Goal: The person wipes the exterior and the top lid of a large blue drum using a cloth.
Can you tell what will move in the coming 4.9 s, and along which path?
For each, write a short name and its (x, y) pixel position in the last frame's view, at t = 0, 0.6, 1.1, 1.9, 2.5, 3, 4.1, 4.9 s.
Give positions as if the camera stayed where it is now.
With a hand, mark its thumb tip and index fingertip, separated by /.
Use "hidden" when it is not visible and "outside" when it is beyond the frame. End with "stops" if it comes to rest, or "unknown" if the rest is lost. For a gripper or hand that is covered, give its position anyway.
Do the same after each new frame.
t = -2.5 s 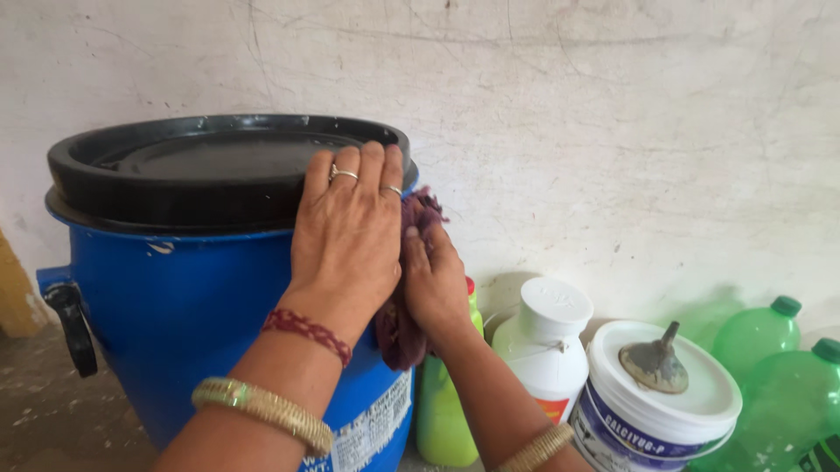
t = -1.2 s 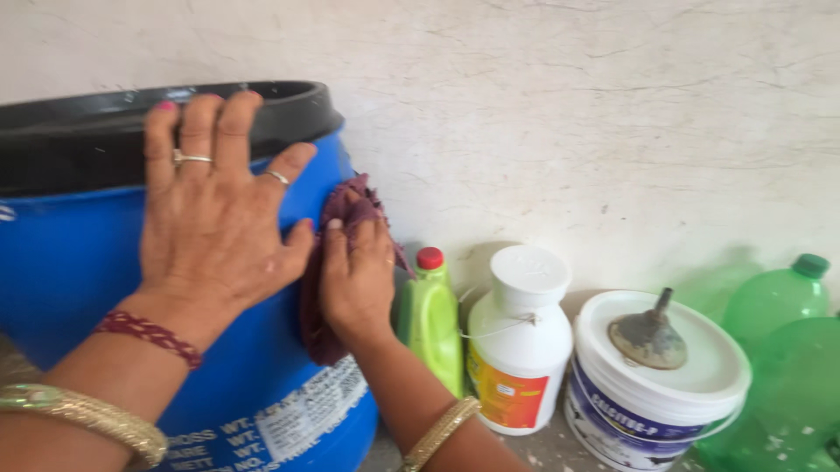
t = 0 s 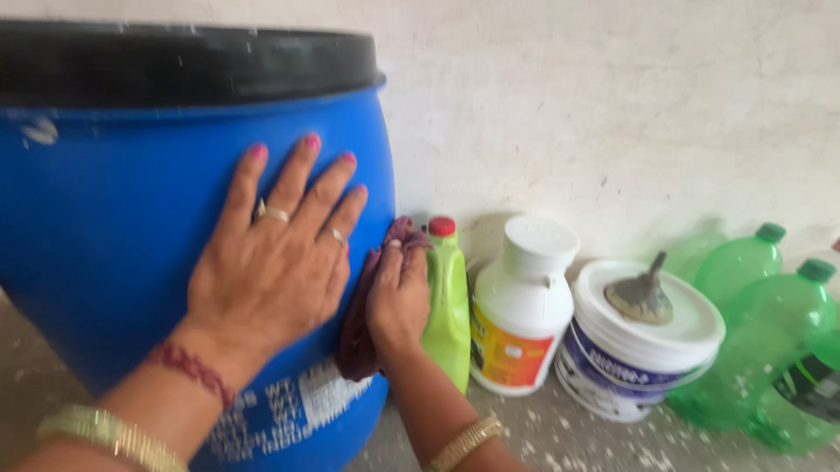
maroon cloth: (370, 296) (369, 269) (363, 315) (355, 330) (372, 307) (343, 341) (389, 339) (352, 380)
left hand: (344, 246)/(354, 186) (350, 281)/(358, 225) (352, 280)/(358, 226) (346, 284)/(351, 239) (334, 289)/(349, 236) (332, 287)/(351, 231) (355, 277)/(367, 238) (361, 322)/(366, 293)
right hand: (392, 229)/(408, 212) (389, 223)/(402, 218) (389, 257)/(404, 236) (390, 267)/(401, 271) (398, 246)/(403, 237) (372, 272)/(390, 259) (407, 284)/(398, 279) (373, 313)/(377, 293)

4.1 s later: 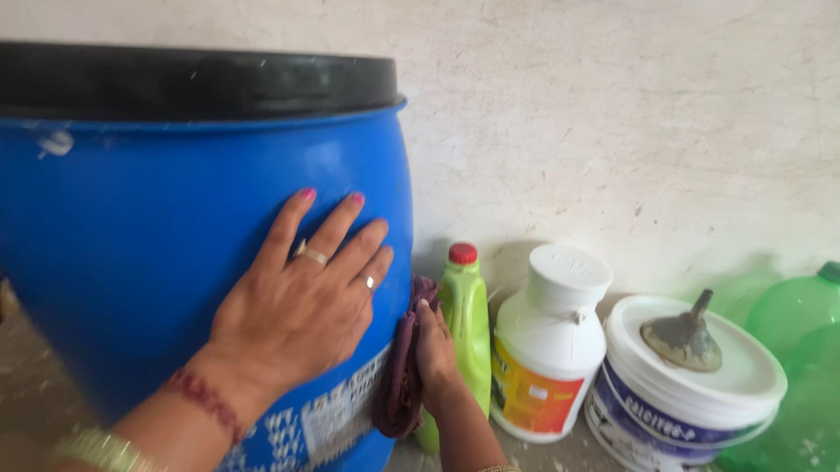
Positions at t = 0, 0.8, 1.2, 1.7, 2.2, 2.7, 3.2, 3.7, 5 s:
maroon cloth: (406, 361) (364, 404) (388, 348) (405, 418) (395, 443) (388, 458) (388, 466) outside outside
left hand: (366, 292)/(380, 250) (369, 341)/(376, 309) (366, 330)/(379, 297) (383, 403)/(398, 355) (387, 400)/(395, 353) (387, 402)/(395, 355) (385, 405)/(394, 360) (386, 408)/(395, 357) (389, 390)/(412, 372)
right hand: (425, 303)/(417, 298) (388, 332)/(393, 311) (418, 300)/(429, 263) (431, 380)/(422, 356) (427, 401)/(421, 388) (417, 406)/(416, 391) (418, 414)/(417, 397) (417, 419)/(414, 402) (370, 412)/(388, 394)

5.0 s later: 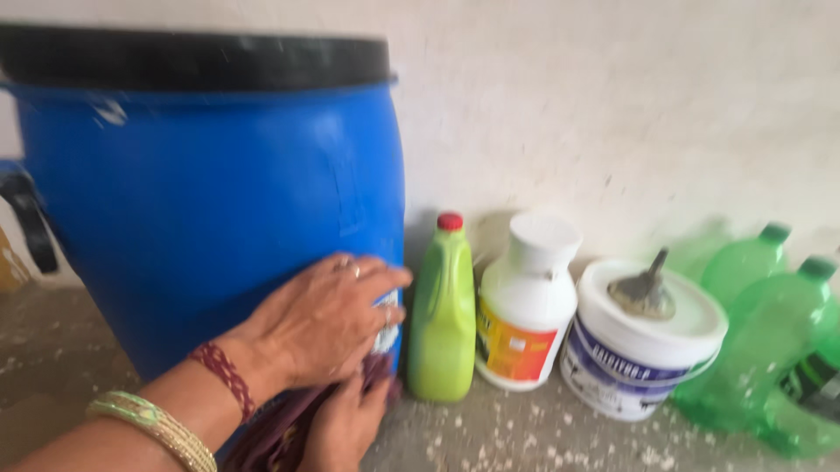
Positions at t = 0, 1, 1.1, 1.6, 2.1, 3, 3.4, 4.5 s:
maroon cloth: (299, 417) (304, 131) (288, 108) (301, 111) (296, 121) (331, 124) (320, 116) (347, 136)
left hand: (371, 330)/(391, 317) (250, 114)/outside (247, 108)/outside (244, 94)/(251, 4) (246, 77)/(251, 20) (265, 86)/outside (263, 78)/outside (297, 82)/(258, 4)
right hand: (356, 364)/(372, 351) (311, 45)/(333, 55) (285, 35)/(306, 40) (296, 36)/(319, 38) (293, 34)/(313, 36) (347, 37)/(360, 28) (327, 17)/(343, 23) (358, 47)/(362, 47)

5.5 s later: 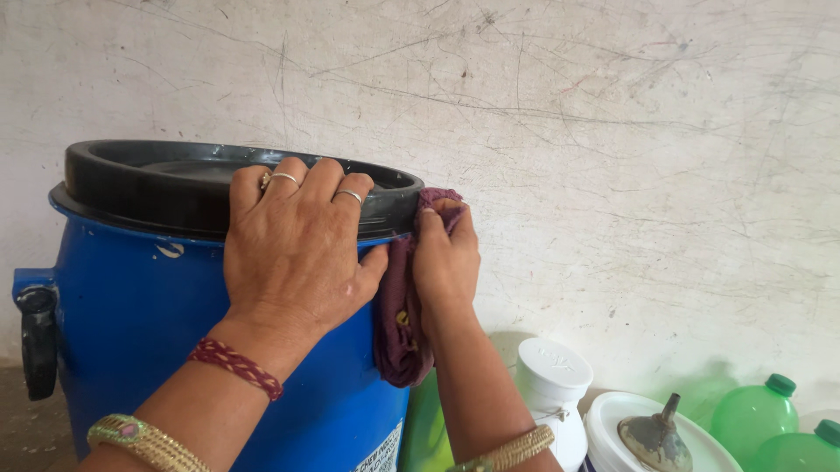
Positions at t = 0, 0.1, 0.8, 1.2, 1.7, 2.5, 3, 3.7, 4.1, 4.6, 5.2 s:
maroon cloth: (402, 288) (392, 292) (383, 313) (394, 302) (409, 295) (398, 304) (341, 307) (365, 295) (299, 316) (395, 297) (258, 351)
left hand: (383, 252)/(357, 194) (381, 253)/(358, 192) (410, 217)/(362, 199) (408, 233)/(364, 194) (427, 247)/(359, 209) (432, 236)/(364, 203) (401, 192)/(312, 231) (385, 205)/(331, 203) (352, 176)/(321, 205) (393, 257)/(347, 195) (361, 247)/(358, 182)
right hand: (427, 212)/(427, 211) (418, 214)/(426, 210) (407, 205)/(411, 216) (424, 209)/(426, 208) (424, 194)/(418, 201) (419, 212)/(416, 210) (350, 232)/(373, 224) (390, 215)/(397, 218) (329, 213)/(343, 202) (433, 196)/(425, 204) (296, 253)/(319, 236)

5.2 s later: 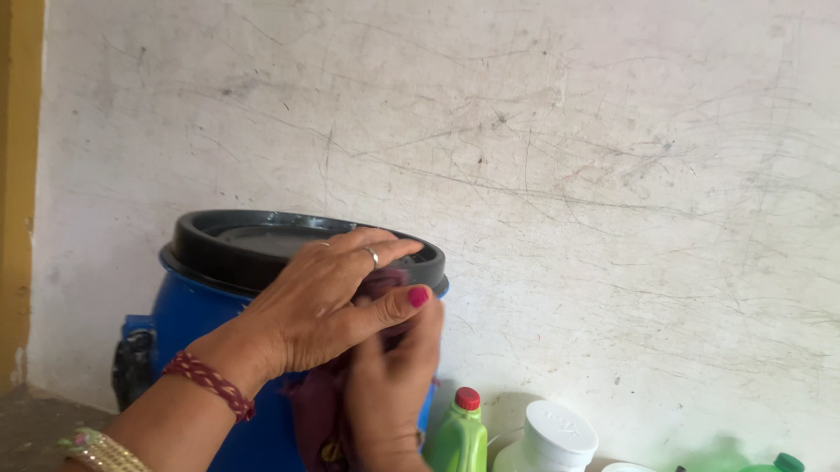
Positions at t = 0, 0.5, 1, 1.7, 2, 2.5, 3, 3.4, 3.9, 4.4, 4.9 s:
maroon cloth: (335, 380) (357, 353) (345, 334) (273, 374) (330, 390) outside (343, 457) (421, 366) (353, 397) (327, 432) outside
left hand: (426, 303)/(414, 252) (390, 394)/(411, 230) (372, 316)/(382, 230) (250, 377)/(340, 282) (307, 375)/(343, 273) (336, 425)/(360, 316) (345, 412)/(361, 317) (359, 408)/(364, 316) (344, 390)/(364, 319) outside/(369, 372) outside
right hand: (367, 305)/(384, 293) (414, 256)/(416, 259) (317, 376)/(351, 244) (277, 424)/(265, 359) (351, 443)/(333, 376) outside outside/(352, 453) (432, 350)/(455, 323) (370, 387)/(379, 353) (344, 383)/(383, 331) (293, 406)/(298, 374)

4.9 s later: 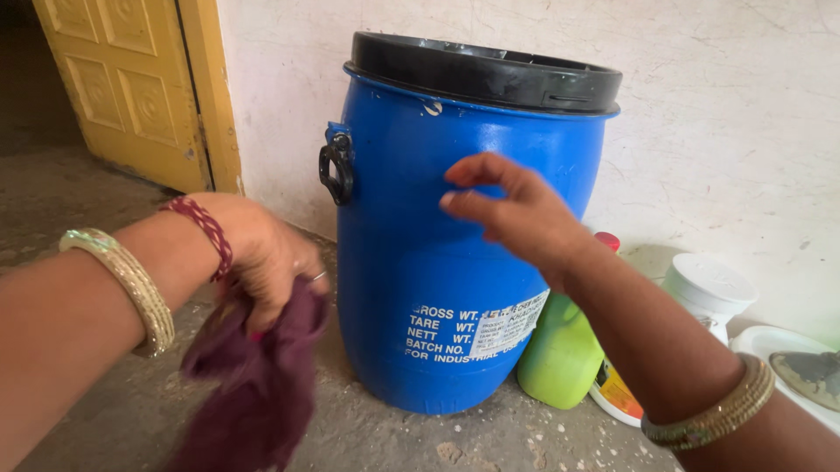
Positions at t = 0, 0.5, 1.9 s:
left hand: (253, 331)/(319, 301) (520, 138)/(544, 85) (581, 132)/(587, 92)
right hand: (449, 201)/(451, 180) (610, 123)/(626, 115) (633, 306)/(623, 263)

